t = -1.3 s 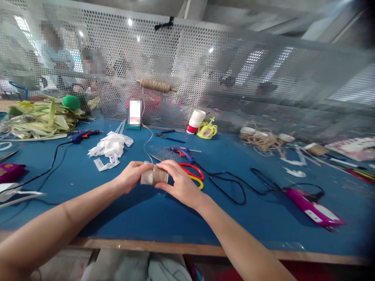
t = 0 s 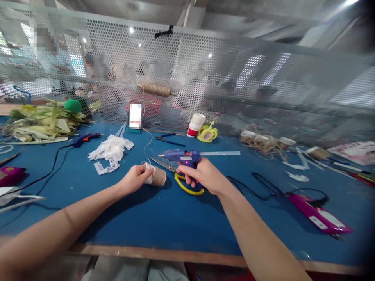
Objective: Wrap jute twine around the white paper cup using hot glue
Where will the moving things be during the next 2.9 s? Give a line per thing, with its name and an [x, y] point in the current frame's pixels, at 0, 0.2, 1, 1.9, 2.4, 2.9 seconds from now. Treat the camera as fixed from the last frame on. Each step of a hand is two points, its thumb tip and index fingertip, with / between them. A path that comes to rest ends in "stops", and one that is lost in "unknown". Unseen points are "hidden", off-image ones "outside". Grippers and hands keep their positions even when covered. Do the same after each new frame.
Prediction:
blue hot glue gun: [185, 158] [184, 164] [179, 168] [175, 174] stops
left hand: [155, 169]/[151, 179] [155, 169]/[151, 178] [152, 165]/[145, 175] [152, 162]/[148, 172] stops
right hand: [178, 168]/[179, 172] [177, 174]/[182, 181] [173, 177]/[177, 183] [173, 181]/[174, 185] stops

